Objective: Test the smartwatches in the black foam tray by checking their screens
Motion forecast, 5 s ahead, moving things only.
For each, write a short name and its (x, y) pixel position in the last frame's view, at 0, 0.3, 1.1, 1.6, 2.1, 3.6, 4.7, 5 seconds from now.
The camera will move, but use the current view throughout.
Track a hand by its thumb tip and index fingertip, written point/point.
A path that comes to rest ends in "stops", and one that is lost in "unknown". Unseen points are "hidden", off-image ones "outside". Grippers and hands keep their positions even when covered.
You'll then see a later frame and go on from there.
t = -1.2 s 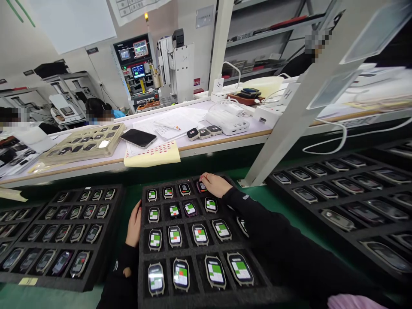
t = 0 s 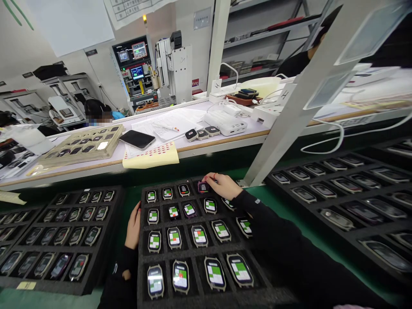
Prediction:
purple-cased smartwatch: (203, 187) (203, 187) (203, 187) (203, 187) (202, 187) (196, 185) (205, 218) (205, 218)
right hand: (207, 178)/(203, 183) (207, 180)/(204, 184) (205, 180)/(200, 182) (204, 180)/(200, 182) (204, 180)/(200, 183) (192, 195)/(189, 178) (203, 194)/(190, 177) (196, 199)/(182, 179)

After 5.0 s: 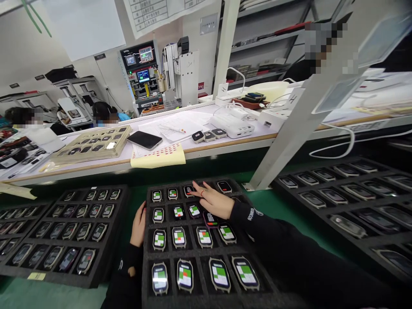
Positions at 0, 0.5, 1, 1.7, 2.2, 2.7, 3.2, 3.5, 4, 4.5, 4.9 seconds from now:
left hand: (145, 208)/(145, 202) (145, 207)/(145, 201) (145, 207)/(145, 201) (145, 207)/(146, 201) (145, 201)/(145, 199) (145, 198)/(145, 198) (145, 201)/(144, 199) stops
right hand: (201, 200)/(188, 179) (217, 204)/(202, 192) (222, 219)/(213, 200) (220, 219)/(211, 200) (246, 195)/(234, 189) (247, 196)/(233, 184) (247, 195)/(235, 186) (243, 192)/(233, 184) (246, 193)/(235, 187) (248, 190)/(241, 179) (234, 195)/(223, 188)

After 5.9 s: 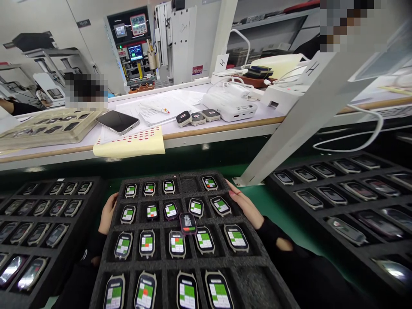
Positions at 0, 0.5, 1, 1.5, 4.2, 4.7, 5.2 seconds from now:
purple-cased smartwatch: (188, 223) (188, 223) (187, 224) (193, 209) (186, 174) stops
black foam tray of smartwatches: (177, 239) (177, 240) (176, 242) (176, 242) (179, 217) (177, 197) (179, 194)
left hand: (120, 200)/(121, 193) (120, 199)/(121, 194) (120, 200)/(123, 194) (119, 199)/(123, 195) (118, 219)/(123, 208) (91, 197)/(98, 186) (97, 194)/(105, 178)
right hand: (228, 188)/(221, 176) (210, 248)/(192, 224) (192, 239)/(178, 216) (187, 217)/(178, 202) (256, 207)/(240, 205) (266, 172)/(233, 170) (265, 178)/(240, 161)

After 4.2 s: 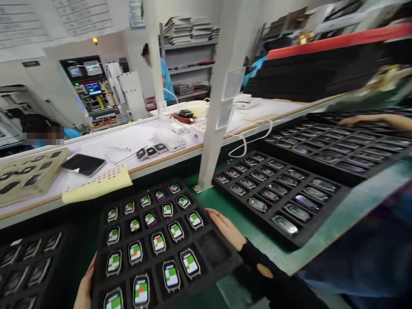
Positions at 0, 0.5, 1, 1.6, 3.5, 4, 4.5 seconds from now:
black foam tray of smartwatches: (158, 240) (150, 223) (152, 219) (160, 241) hidden (159, 237) hidden
white pen: (122, 149) (122, 149) (122, 149) (122, 149) (128, 137) stops
left hand: (99, 266)/(103, 252) (71, 250)/(75, 237) (75, 245)/(81, 225) (88, 294)/(92, 275) unknown
right hand: (208, 210)/(201, 212) (203, 185)/(185, 188) (203, 189)/(189, 180) (205, 212)/(198, 204) (114, 147)/(118, 151) (116, 150)/(118, 153) (117, 150)/(118, 152)

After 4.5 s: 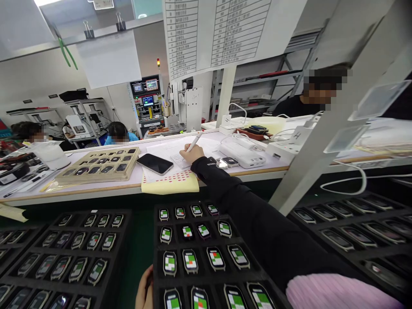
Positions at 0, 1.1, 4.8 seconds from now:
black foam tray of smartwatches: hidden (218, 262) (194, 283)
black foam tray of smartwatches: (360, 232) hidden outside
white pen: (194, 142) (183, 158) hidden
right hand: (182, 152)/(185, 154) (217, 162)/(205, 151) unknown

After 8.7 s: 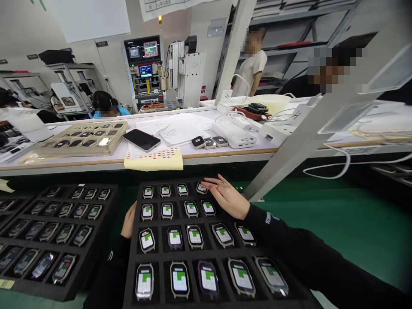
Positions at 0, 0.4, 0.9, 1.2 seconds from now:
right hand: (210, 186)/(198, 186) (208, 186)/(196, 185) (187, 191)/(177, 191) (184, 191)/(176, 192)

